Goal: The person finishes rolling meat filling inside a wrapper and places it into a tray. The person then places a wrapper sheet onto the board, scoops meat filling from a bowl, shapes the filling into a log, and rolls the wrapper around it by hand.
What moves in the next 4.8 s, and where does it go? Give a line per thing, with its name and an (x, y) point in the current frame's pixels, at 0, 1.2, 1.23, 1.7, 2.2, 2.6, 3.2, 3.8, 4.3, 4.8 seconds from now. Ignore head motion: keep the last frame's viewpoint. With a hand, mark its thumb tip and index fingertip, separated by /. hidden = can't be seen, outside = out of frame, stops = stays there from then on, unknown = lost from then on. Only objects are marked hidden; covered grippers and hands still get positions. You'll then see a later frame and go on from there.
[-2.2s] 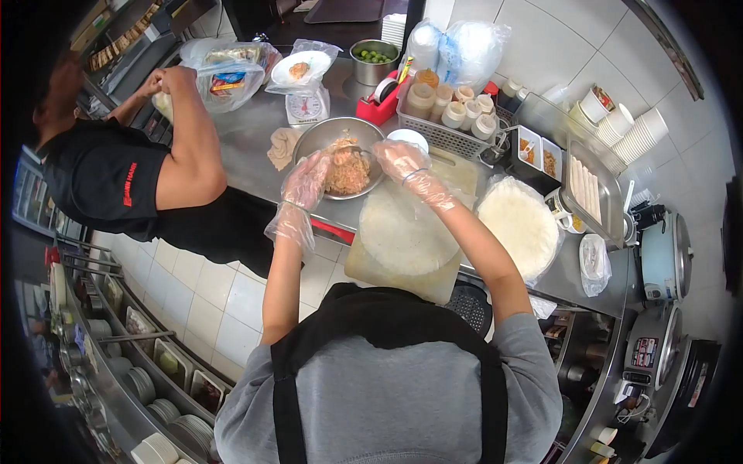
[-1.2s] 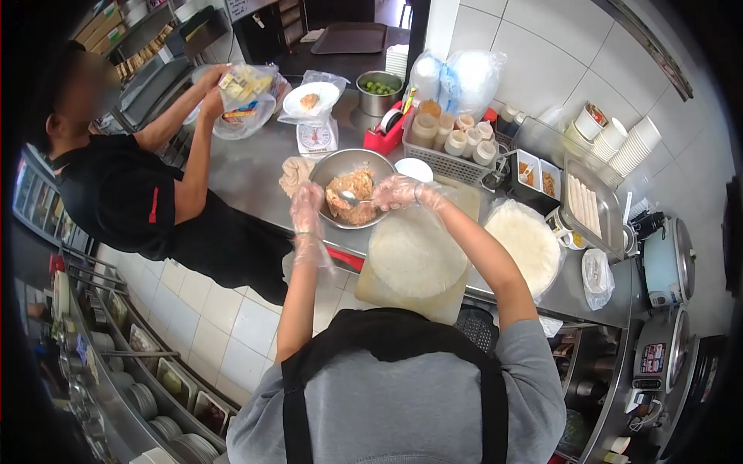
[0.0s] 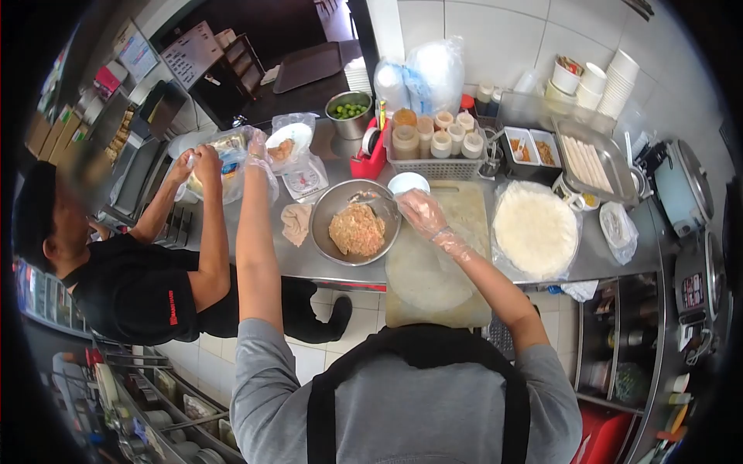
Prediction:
metal spoon: (377, 197) (379, 234) (379, 235) (375, 232) (381, 232) (376, 212) (388, 208) (379, 216) (380, 209) (375, 209)
left hand: (258, 128)/(264, 137) (375, 262)/(341, 231) (375, 262)/(341, 231) (376, 261)/(338, 231) (369, 253)/(324, 228) (336, 226)/(335, 218) (322, 215)/(322, 203) (260, 116)/(271, 126) (289, 136)/(294, 136) (359, 221)/(351, 197)
right hand: (403, 207)/(400, 201) (396, 233)/(397, 230) (395, 234)/(396, 231) (390, 229)/(390, 229) (401, 230)/(396, 232) (393, 216)/(386, 213) (403, 211)/(399, 213) (397, 226)/(398, 228) (399, 220)/(396, 221) (393, 219)/(396, 220)

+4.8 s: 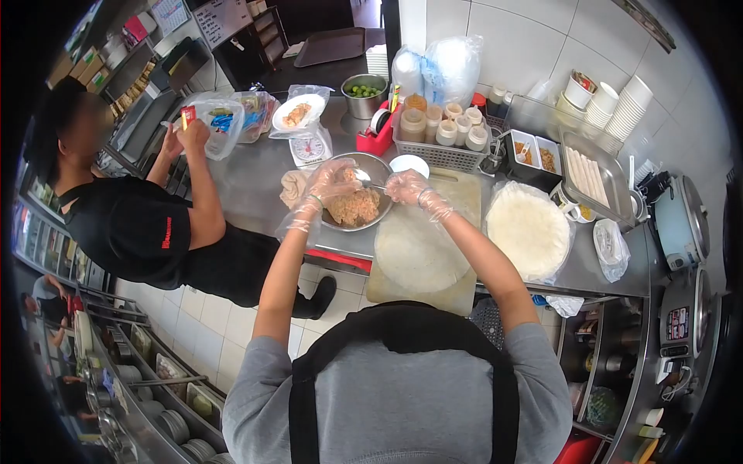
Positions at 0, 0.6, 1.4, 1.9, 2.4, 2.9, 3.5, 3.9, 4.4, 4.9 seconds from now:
metal spoon: (374, 184) (372, 195) (368, 198) (368, 195) (381, 199) stops
portion of meat filling: (297, 114) (297, 114) (297, 114) (297, 114) (297, 114) (294, 117) (319, 69) (415, 235) (413, 261) (409, 261)
left hand: (356, 188)/(352, 165) (296, 111)/(291, 104) (294, 91)/(286, 91) (275, 71)/(278, 80) (248, 111)/(262, 113) (253, 105)/(272, 108) (254, 105)/(268, 103) (300, 128)/(326, 123) (405, 264)/(405, 245) (403, 269)/(404, 251)
right hand: (389, 192)/(392, 194) (391, 193)/(389, 193) (385, 195)/(387, 187) (385, 189)/(386, 183) (299, 116)/(296, 99) (287, 120)/(291, 112) (317, 56)/(314, 60) (405, 239)/(410, 235) (411, 259)/(411, 257) (416, 268)/(410, 252)

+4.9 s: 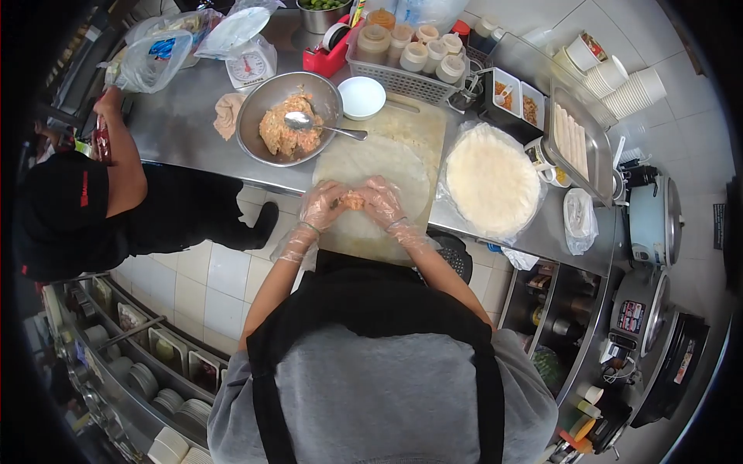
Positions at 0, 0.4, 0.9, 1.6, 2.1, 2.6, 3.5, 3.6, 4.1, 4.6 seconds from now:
portion of meat filling: (352, 201) (353, 203) (349, 198) (353, 202) (356, 198) (358, 200) (361, 199) (362, 198) (362, 199) (381, 202)
right hand: (359, 209)/(354, 190) (356, 204)/(356, 190) (355, 209)/(353, 192) (356, 208)/(360, 197) (365, 209)/(364, 195) (360, 203)/(365, 190) (378, 211)/(379, 196) (379, 204)/(383, 193) (383, 210)/(381, 193) (401, 205)/(404, 203)

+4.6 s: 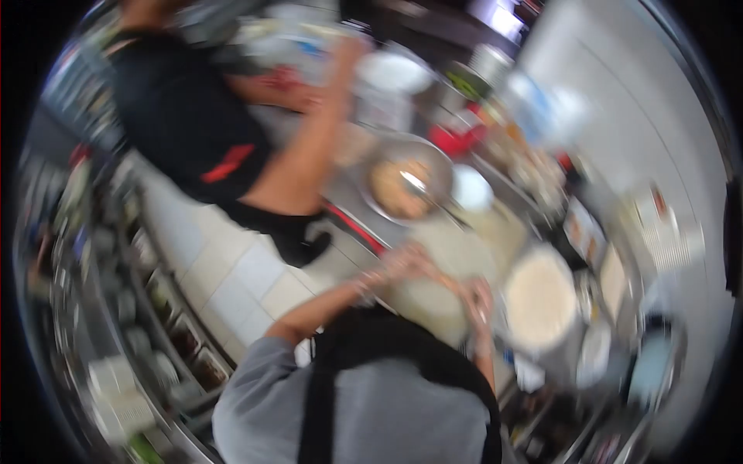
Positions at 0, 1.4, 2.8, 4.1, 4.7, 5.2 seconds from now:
portion of meat filling: (447, 282) (435, 273) stops
left hand: (423, 276)/(425, 266) (417, 275)/(425, 262) (410, 267)/(420, 258) (413, 273)/(427, 258) (427, 308)/(435, 299) (436, 304)/(443, 292)
right hand: (463, 291)/(466, 290) (446, 290)/(454, 276) (447, 283)/(454, 271) (448, 290)/(453, 273) (463, 295)/(471, 278) (447, 305)/(452, 290)

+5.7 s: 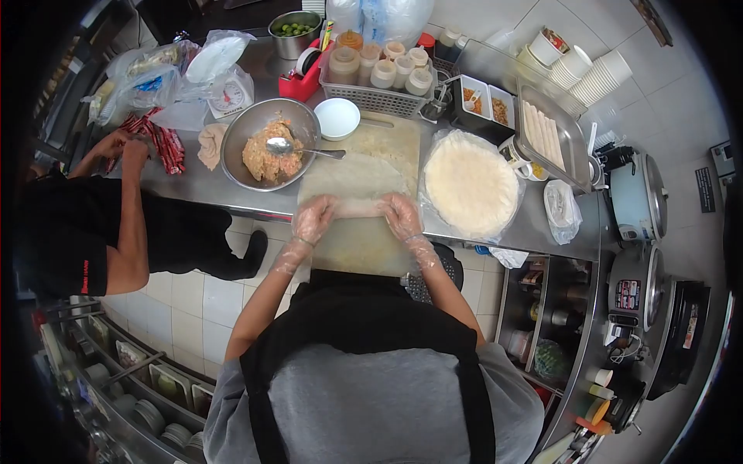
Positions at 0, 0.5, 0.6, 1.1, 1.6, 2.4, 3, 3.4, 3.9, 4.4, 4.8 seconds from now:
left hand: (333, 212)/(333, 204) (335, 185)/(333, 179) (337, 184)/(335, 177) (338, 180)/(334, 174) (338, 179)/(333, 175) (352, 206)/(353, 193) (332, 218)/(340, 200) (329, 219)/(328, 202) (338, 221)/(336, 202) (338, 222)/(340, 202) (325, 223)/(324, 204)
right hand: (382, 210)/(383, 202) (351, 211)/(352, 198) (350, 211)/(353, 198) (339, 212)/(338, 200) (359, 213)/(358, 201) (378, 215)/(380, 204) (355, 214)/(357, 203) (348, 213)/(349, 202) (358, 212)/(358, 201) (378, 214)/(382, 205) (366, 218)/(370, 204)

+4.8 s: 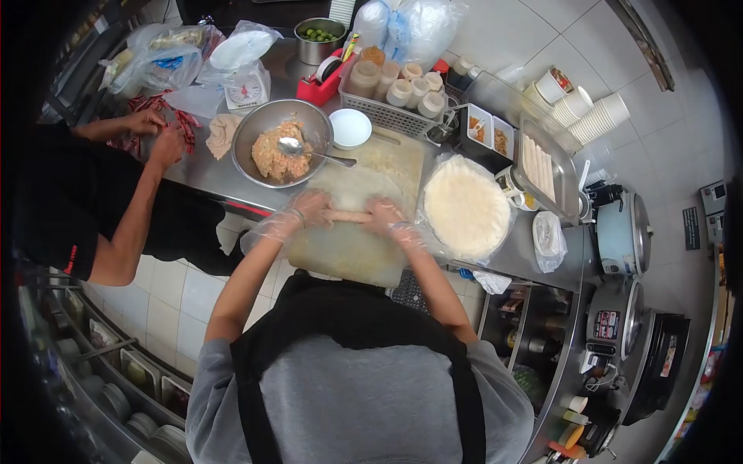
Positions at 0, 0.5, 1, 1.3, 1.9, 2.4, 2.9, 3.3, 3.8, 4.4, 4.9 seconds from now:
left hand: (325, 228)/(326, 210) (325, 227)/(325, 209) (326, 206)/(324, 202) (334, 205)/(335, 199) (381, 223)/(384, 209) (386, 220)/(388, 209) (385, 219)/(386, 207) (386, 220)/(389, 204) (385, 229)/(387, 213) (376, 233)/(387, 212) (373, 229)/(385, 214)
right hand: (365, 227)/(371, 215) (374, 227)/(379, 214) (389, 212)/(387, 203) (366, 147)/(357, 131) (391, 194)/(393, 180) (400, 203)/(398, 196) (392, 229)/(398, 207) (391, 226)/(403, 206) (397, 229)/(408, 217) (403, 212)/(401, 202) (397, 199)/(398, 179)

